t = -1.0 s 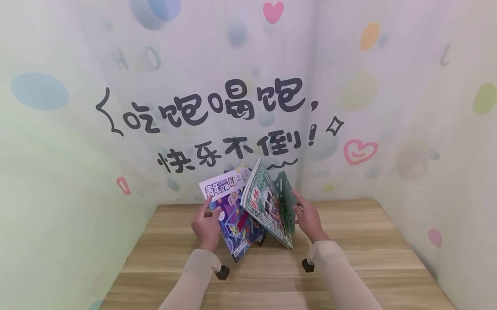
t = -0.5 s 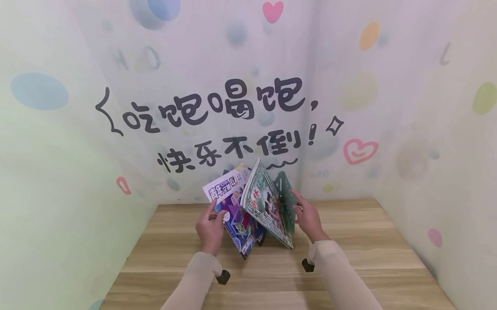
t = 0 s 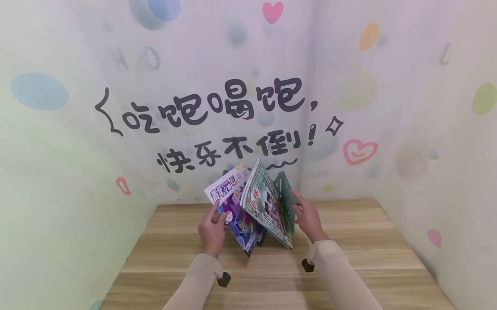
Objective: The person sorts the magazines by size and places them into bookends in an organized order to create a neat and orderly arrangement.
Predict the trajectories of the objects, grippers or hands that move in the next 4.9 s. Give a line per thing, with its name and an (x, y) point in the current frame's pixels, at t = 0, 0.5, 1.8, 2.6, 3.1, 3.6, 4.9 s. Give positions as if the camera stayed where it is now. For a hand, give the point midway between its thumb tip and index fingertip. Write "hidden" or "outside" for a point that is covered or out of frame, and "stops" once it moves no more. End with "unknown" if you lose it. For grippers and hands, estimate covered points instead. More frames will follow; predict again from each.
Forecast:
left hand: (222, 207) (224, 207) (232, 204) (237, 205) (239, 206) (240, 208) (237, 213)

